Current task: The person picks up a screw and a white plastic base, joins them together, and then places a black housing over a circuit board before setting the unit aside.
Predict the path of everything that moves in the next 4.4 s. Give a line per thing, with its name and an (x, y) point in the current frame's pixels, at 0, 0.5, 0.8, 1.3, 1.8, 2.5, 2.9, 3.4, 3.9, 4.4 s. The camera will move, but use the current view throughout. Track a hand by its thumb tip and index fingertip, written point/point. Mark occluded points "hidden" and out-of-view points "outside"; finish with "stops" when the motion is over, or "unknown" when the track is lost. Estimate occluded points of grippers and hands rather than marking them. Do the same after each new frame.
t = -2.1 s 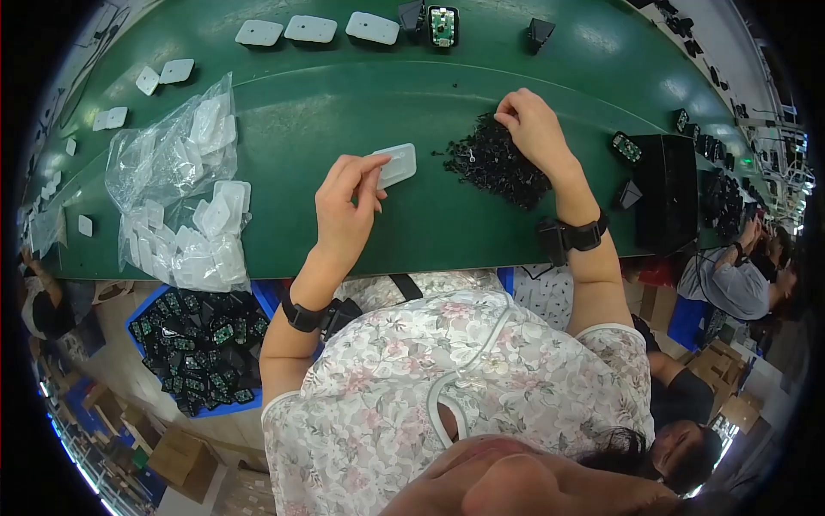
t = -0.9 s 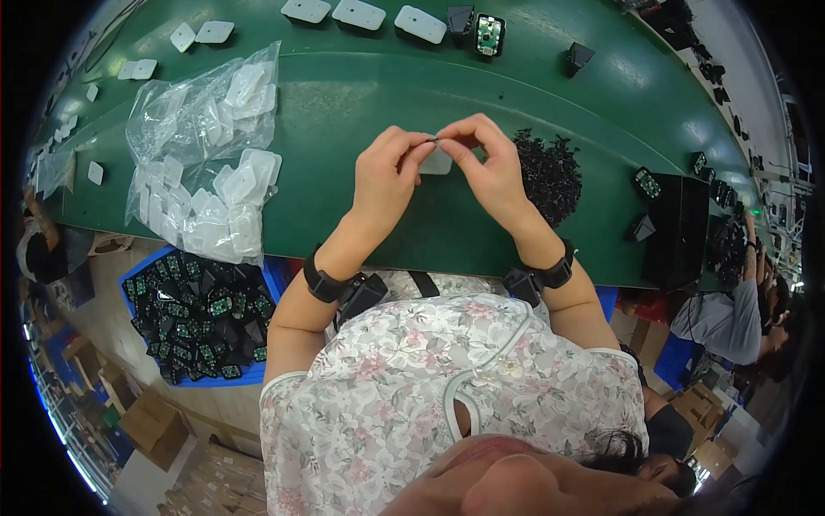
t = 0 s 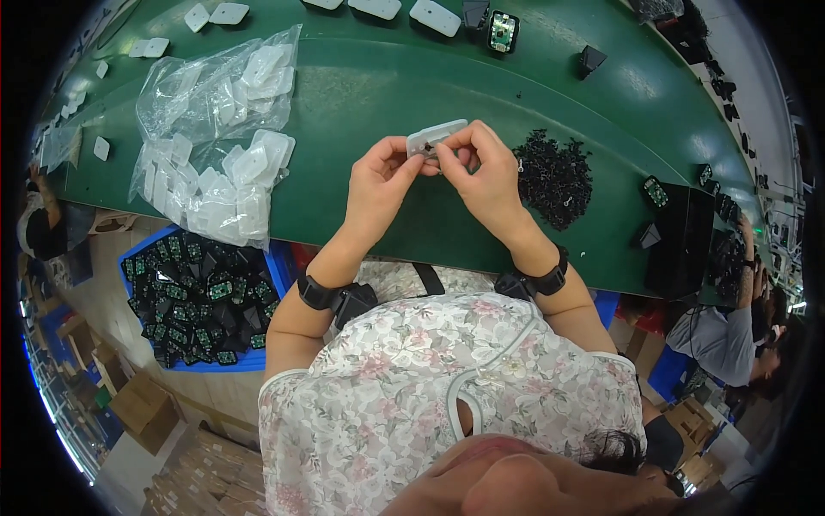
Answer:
white plastic base: (436, 137) (428, 144) (434, 148) (379, 129) (370, 126) (401, 131) (394, 135) (385, 140) (397, 119) (397, 119)
black housing: (474, 14) (474, 14) (474, 14) (463, 18) (490, 21) (457, 107) (407, 128) (406, 128) (426, 99) (409, 121)
black housing: (503, 32) (503, 32) (503, 32) (499, 36) (495, 40) (468, 33) stops
small black screw: (429, 147) (426, 151) (403, 142) (372, 131) (364, 129) (410, 128) (410, 128) (410, 128) (410, 128) hidden
left hand: (420, 155)/(423, 145) (417, 156)/(417, 154) (420, 158)/(421, 156) (355, 118)/(359, 116) (389, 145)/(355, 111) (388, 146)/(391, 107) (365, 148)/(387, 114) (358, 151)/(388, 114) (386, 138)/(390, 87) (400, 118)/(396, 102)
right hand: (441, 148)/(451, 150) (443, 148)/(459, 139) (434, 158)/(449, 143) (473, 33)/outside (504, 29)/(494, 3) (479, 124)/(466, 89) (433, 139)/(411, 109) (426, 141)/(408, 110) (441, 109)/(435, 86) (445, 116)/(413, 120)

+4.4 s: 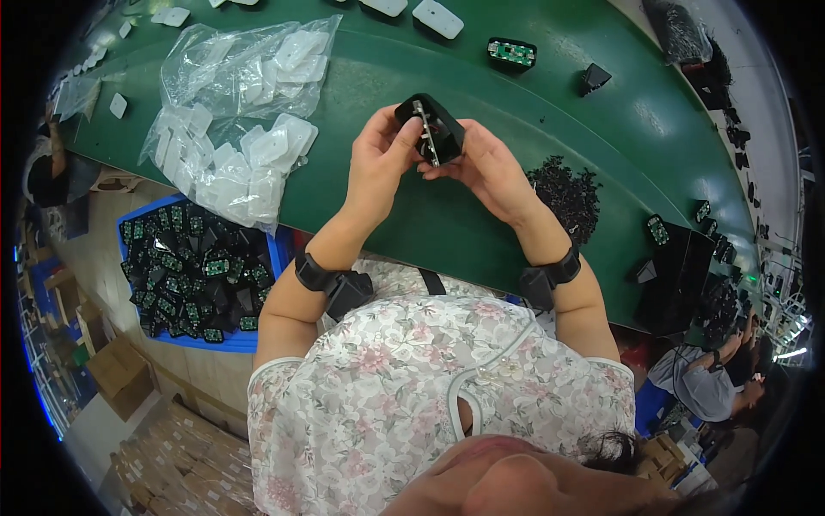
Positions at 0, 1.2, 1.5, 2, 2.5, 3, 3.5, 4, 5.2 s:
black housing: (431, 129) (432, 144) (436, 149) (451, 152) (442, 142) (437, 145) (437, 152) (435, 166) (431, 126)
green circuit board: (427, 133) (433, 149) (432, 154) (449, 146) (440, 134) (442, 146) (430, 156) (432, 170) hidden
left hand: (423, 125)/(421, 108) (432, 154)/(421, 125) (425, 154)/(421, 137) (432, 166)/(432, 140) (432, 172)/(429, 129) (426, 169)/(422, 123) (422, 169)/(420, 129) (421, 168)/(424, 138) (377, 127)/(381, 89)
right hand: (469, 130)/(435, 129) (456, 149)/(460, 141) (456, 150)/(465, 129) (457, 160)/(454, 133) (461, 151)/(465, 121) (461, 165)/(457, 127) (453, 174)/(439, 144) (451, 170)/(447, 146) (450, 140)/(446, 109)

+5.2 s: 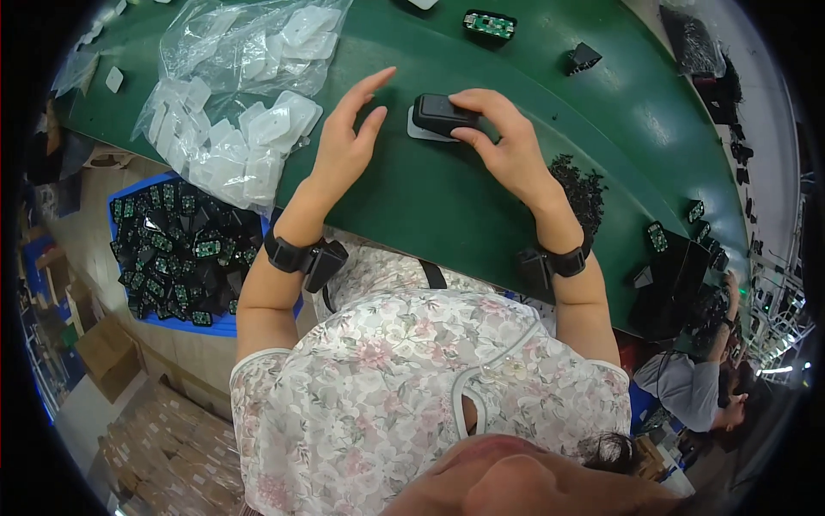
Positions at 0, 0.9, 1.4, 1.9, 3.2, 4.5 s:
white plastic base: (428, 129) (449, 122) (459, 118) (570, 10) (540, 8) (540, 8)
black housing: (445, 114) (452, 108) (450, 100) (583, 8) hidden hidden
left hand: (384, 110)/(392, 71) (429, 128)/(431, 94) (443, 114)/(432, 97) (429, 111)/(413, 64) (273, 49)/(256, 51) (468, 148)/(475, 135)
right hand: (460, 129)/(459, 97) (465, 112)/(452, 87) (468, 117)/(461, 86) outside (606, 110)/(605, 100) (505, 143)/(504, 139)

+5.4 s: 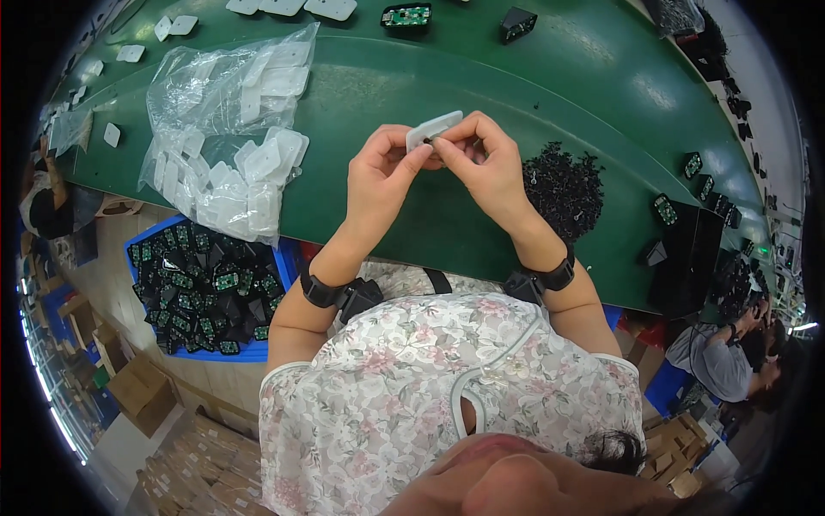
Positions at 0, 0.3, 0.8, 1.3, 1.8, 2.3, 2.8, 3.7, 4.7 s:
white plastic base: (434, 129) (428, 139) (432, 140) (396, 128) (430, 126) hidden hidden (437, 8) (412, 13)
black housing: (406, 18) (406, 18) (406, 18) (415, 2) (485, 119) (418, 128) (424, 140) (435, 25) (408, 28)
small black screw: (428, 141) (425, 144) (422, 143) (390, 122) (433, 125) hidden hidden hidden hidden
left hand: (423, 145)/(425, 141) (417, 147)/(417, 150) (403, 140)/(411, 137) (392, 107)/(381, 98) (411, 144)/(414, 110) (383, 143)/(402, 108) (406, 161)/(410, 121) (263, 158)/(255, 143) (335, 154)/(336, 130)
right hand: (439, 145)/(445, 141) (443, 148)/(458, 131) (429, 149)/(443, 139) (423, 13)/outside (490, 123)/(493, 95) (437, 134)/(426, 108) (433, 144)/(422, 118) (435, 5)/outside (546, 94)/(546, 89)

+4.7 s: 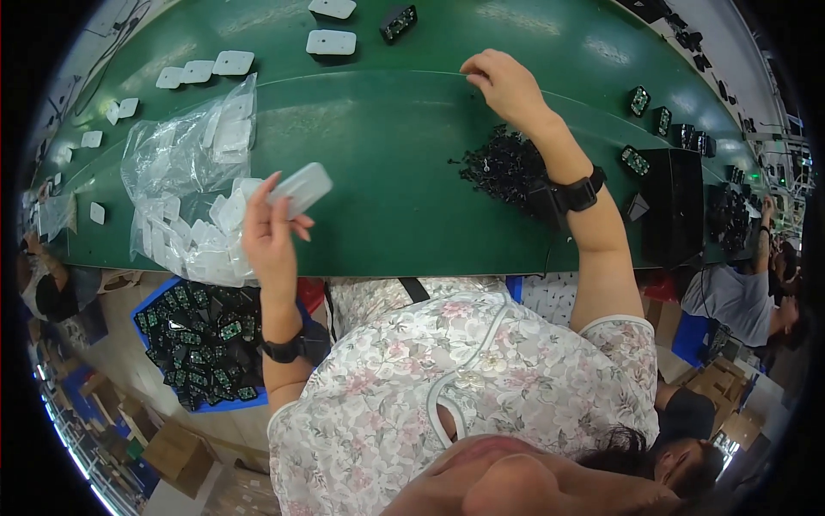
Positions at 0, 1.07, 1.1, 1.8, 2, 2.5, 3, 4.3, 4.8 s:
white plastic base: (300, 190) (394, 171) (391, 172) (382, 156) (376, 161) (383, 159) (351, 152) hidden (358, 129)
black housing: (398, 23) (398, 23) (398, 23) (398, 23) (398, 23) (398, 23) (374, 25) (355, 146) (335, 124)
small black screw: hidden (393, 170) (391, 169) (384, 169) (382, 169) (379, 163) (353, 142) hidden hidden
left hand: (280, 200)/(275, 176) (385, 175)/(390, 167) (385, 176)/(390, 168) (380, 173)/(376, 171) (375, 174)/(372, 174) (360, 165)/(370, 157) (348, 126)/(339, 119) (348, 176)/(358, 139) (361, 148)/(353, 131)
right hand: (473, 76)/(471, 71) (402, 167)/(405, 161) (403, 167)/(406, 161) (393, 171)/(400, 168) (398, 170)/(401, 154) (389, 163)/(401, 149) (403, 17)/(382, 5) (400, 148)/(370, 133) (367, 128)/(356, 89)

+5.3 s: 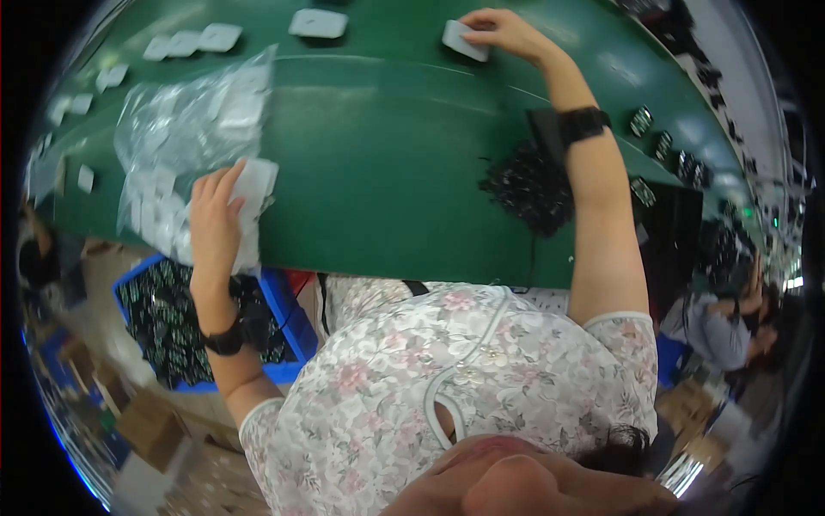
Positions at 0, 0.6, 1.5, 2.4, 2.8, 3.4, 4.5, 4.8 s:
white plastic base: (465, 40) (410, 28) stops
white plastic base: hidden (219, 193) (450, 163) (457, 151) (450, 150) (449, 163) (390, 135) (388, 138)
black housing: (460, 53) (406, 42) stops
black housing: (642, 192) (642, 192) (642, 192) (642, 192) (642, 192) (642, 192) (462, 96) (412, 114)
small black screw: hidden hidden hidden (451, 162) (444, 160) (440, 162) (392, 134) (393, 134)
left hand: (235, 201)/(239, 161) (225, 192)/(214, 180) (436, 158)/(448, 152) (439, 160)/(445, 156) (438, 160)/(438, 159) (427, 159)/(434, 156) (373, 153)/(380, 120) (369, 149)/(373, 113)
right hand: (465, 39)/(458, 30) (482, 154)/(483, 146) (457, 163)/(460, 164) (465, 170)/(473, 170) (450, 169)/(463, 164) (451, 169)/(469, 154) (452, 122)/(454, 70) (437, 125)/(427, 99)

